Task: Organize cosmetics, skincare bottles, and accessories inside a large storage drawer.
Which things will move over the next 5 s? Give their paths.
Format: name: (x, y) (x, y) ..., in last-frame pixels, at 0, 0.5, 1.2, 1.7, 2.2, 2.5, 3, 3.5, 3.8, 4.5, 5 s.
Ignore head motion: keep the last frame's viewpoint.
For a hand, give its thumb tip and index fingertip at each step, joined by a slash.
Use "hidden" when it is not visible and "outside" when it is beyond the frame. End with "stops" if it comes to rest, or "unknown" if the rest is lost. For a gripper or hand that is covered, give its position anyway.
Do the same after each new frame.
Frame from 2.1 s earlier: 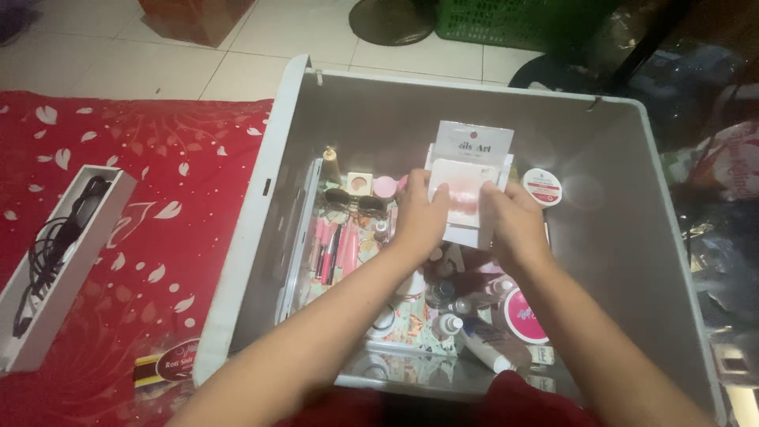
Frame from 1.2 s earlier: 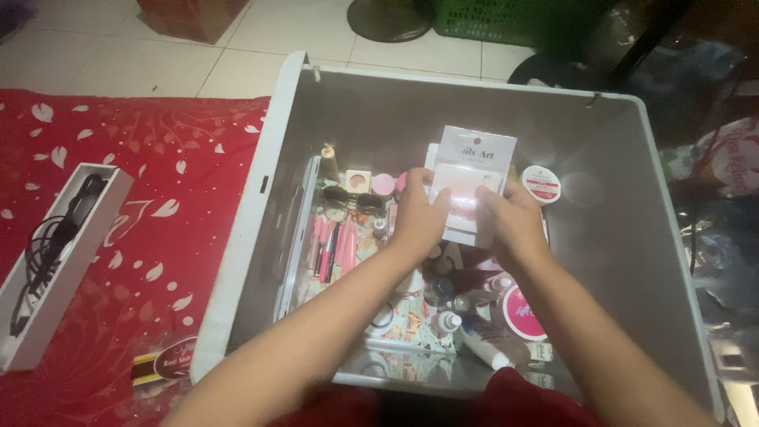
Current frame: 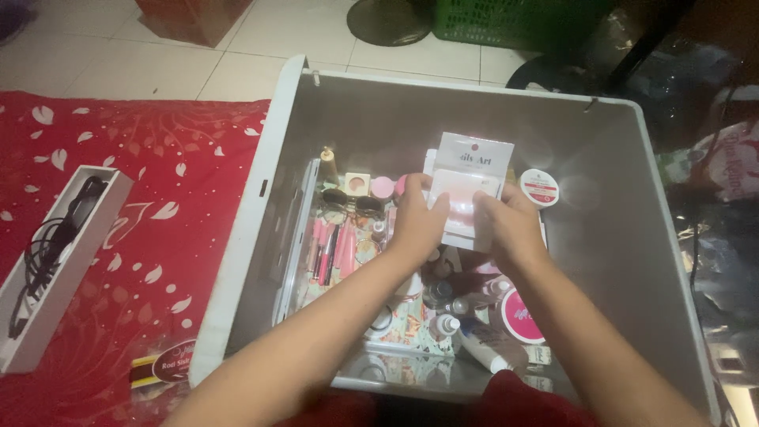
nail art pack bunched with white sachet: (468, 191) (468, 191) (469, 190) (469, 190) (468, 190) (467, 190) (464, 193) (460, 195) (450, 194) (464, 192) (457, 181)
left hand: (446, 197)/(430, 181) (445, 198)/(430, 182) (445, 197)/(430, 181) (445, 196)/(430, 181) (445, 197)/(430, 183) (444, 198)/(429, 185) (442, 202)/(426, 190) (441, 196)/(427, 185) (443, 197)/(436, 184) (446, 197)/(429, 182) (459, 199)/(454, 185)
right hand: (481, 196)/(473, 190) (480, 196)/(475, 189) (481, 196)/(474, 188) (480, 197)/(473, 187) (478, 197)/(466, 186) (478, 198)/(466, 188) (475, 203)/(467, 194) (466, 200)/(460, 192) (459, 202)/(477, 183) (474, 191)/(473, 173) (463, 191)/(471, 178)

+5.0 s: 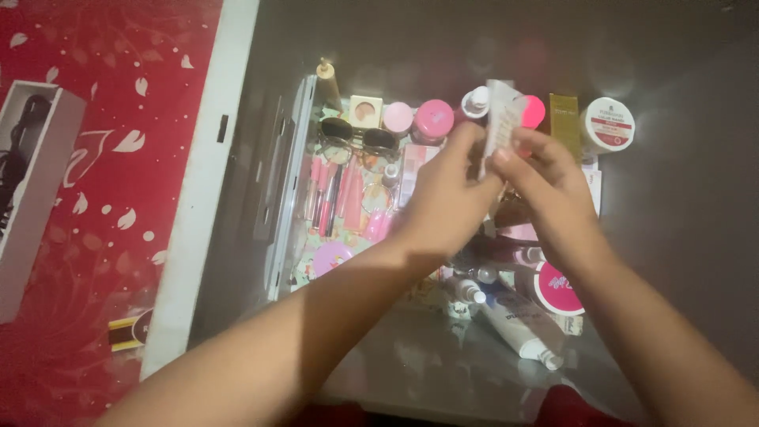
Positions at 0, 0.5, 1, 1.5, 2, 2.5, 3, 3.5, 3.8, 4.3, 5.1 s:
nail art pack bunched with white sachet: (500, 136) (524, 140) (515, 132) (493, 134) (501, 125) (503, 137) (482, 140) (479, 142) (481, 137) (498, 150) (491, 148)
left hand: (503, 169)/(496, 143) (509, 189)/(483, 137) (487, 160)/(467, 147) (496, 158)/(482, 139) (489, 144)/(509, 123) (499, 164)/(496, 112) (468, 150)/(450, 131) (471, 148)/(451, 116) (485, 142)/(477, 129) (475, 149)/(496, 145) (495, 170)/(441, 129)
right hand: (509, 154)/(520, 126) (524, 164)/(528, 119) (524, 155)/(529, 134) (503, 162)/(502, 138) (510, 164)/(499, 125) (533, 151)/(500, 162) (507, 164)/(520, 134) (497, 173)/(519, 121) (479, 188)/(506, 128) (495, 189)/(489, 134) (514, 188)/(497, 181)

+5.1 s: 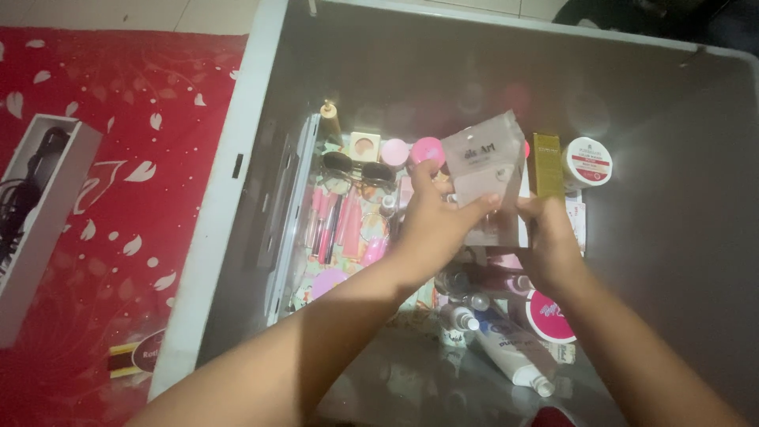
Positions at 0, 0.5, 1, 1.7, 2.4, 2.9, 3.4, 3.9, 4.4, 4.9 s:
left hand: (492, 198)/(442, 159) (481, 189)/(436, 149) (482, 189)/(441, 153) (471, 190)/(454, 165) (471, 177)/(455, 167) (460, 172)/(453, 171) (460, 171)/(455, 169) (460, 172)/(455, 169) (460, 180)/(454, 167) (470, 185)/(455, 167)
right hand: (509, 214)/(493, 208) (520, 192)/(503, 175) (496, 192)/(491, 179) (522, 188)/(515, 171) (520, 183)/(519, 172) (524, 181)/(515, 179) (522, 182)/(513, 180) (523, 184)/(518, 183) (513, 185)/(509, 176) (524, 180)/(515, 179)

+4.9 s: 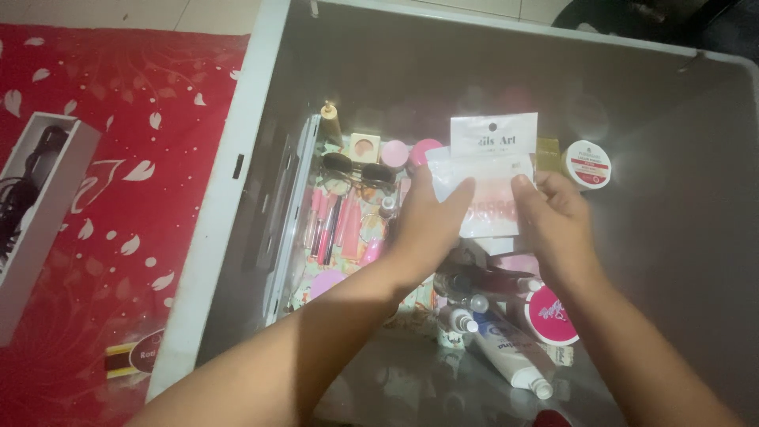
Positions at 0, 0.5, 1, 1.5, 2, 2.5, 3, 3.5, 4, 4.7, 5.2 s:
nail art pack bunched with white sachet: (487, 180) (483, 184) (473, 174) (497, 164) (506, 161) (490, 160) (509, 159) (496, 163) (494, 167) (489, 188) (484, 189)
left hand: (467, 186)/(452, 168) (460, 186)/(445, 171) (446, 173)/(452, 174) (471, 172)/(485, 151) (458, 168)/(422, 138) (466, 172)/(452, 150) (488, 181)/(500, 161) (459, 170)/(441, 156) (466, 178)/(450, 165) (447, 184)/(454, 172) (467, 194)/(460, 175)
right hand: (521, 181)/(511, 180) (502, 190)/(499, 182) (493, 197)/(527, 166) (490, 206)/(481, 186) (505, 185)/(511, 153) (497, 192)/(551, 152) (507, 190)/(492, 178) (519, 190)/(543, 147) (502, 192)/(545, 156) (507, 197)/(519, 176) (502, 193)/(505, 174)

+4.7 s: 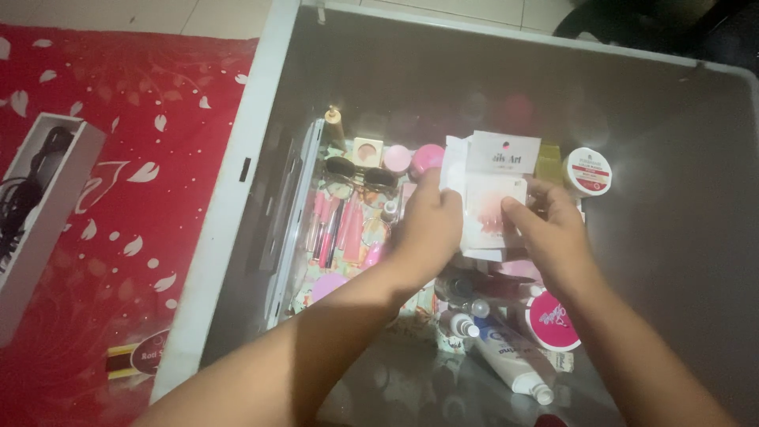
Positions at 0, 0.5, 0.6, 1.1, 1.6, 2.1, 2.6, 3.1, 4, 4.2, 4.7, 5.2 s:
nail art pack bunched with white sachet: (490, 195) (486, 195) (482, 194) (476, 173) (446, 99) (421, 89) (414, 107) (407, 107) (411, 106) (415, 106) (416, 107) (422, 110)
left hand: (449, 189)/(456, 178) (469, 199)/(462, 181) (461, 194)/(454, 175) (459, 180)/(447, 160) (415, 107)/(405, 97) (395, 104)/(379, 76) (393, 104)/(380, 100) (388, 115)/(385, 104) (402, 109)/(393, 101) (405, 105)/(397, 93) (399, 104)/(400, 96) (407, 125)/(406, 102)
right hand: (508, 203)/(519, 183) (503, 200)/(506, 181) (497, 202)/(499, 175) (500, 190)/(500, 178) (472, 101)/(469, 97) (444, 98)/(456, 85) (441, 113)/(449, 109) (426, 117)/(432, 102) (436, 109)/(440, 104) (439, 108)/(442, 107) (437, 114)/(439, 107) (437, 119)/(445, 100)

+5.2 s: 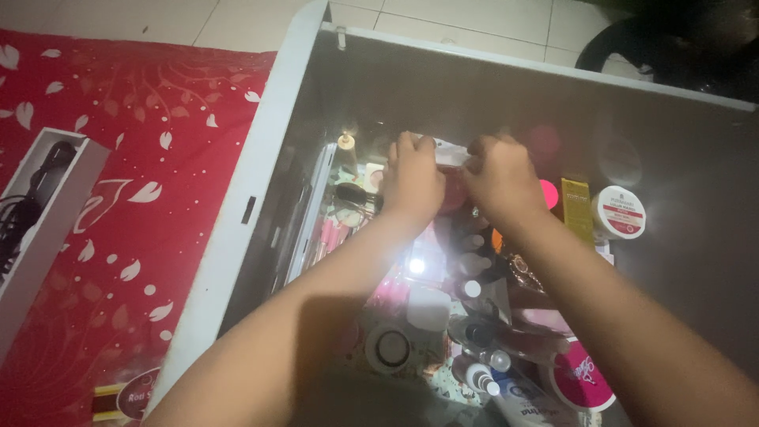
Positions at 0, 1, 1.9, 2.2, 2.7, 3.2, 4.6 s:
nail art pack bunched with white sachet: (449, 158) (441, 155) (436, 154) (431, 153) (430, 151) (423, 151) (446, 156)
left hand: (431, 172)/(432, 147) (416, 155)/(411, 145) (416, 166)/(416, 156) (405, 167)/(404, 165) (415, 165)/(404, 160) (418, 185)/(407, 184) (406, 154)/(392, 150)
right hand: (466, 169)/(475, 149) (473, 152)/(483, 155) (473, 153)/(477, 153) (467, 156)/(470, 154) (472, 163)/(472, 167) (469, 190)/(472, 175) (515, 160)/(517, 158)

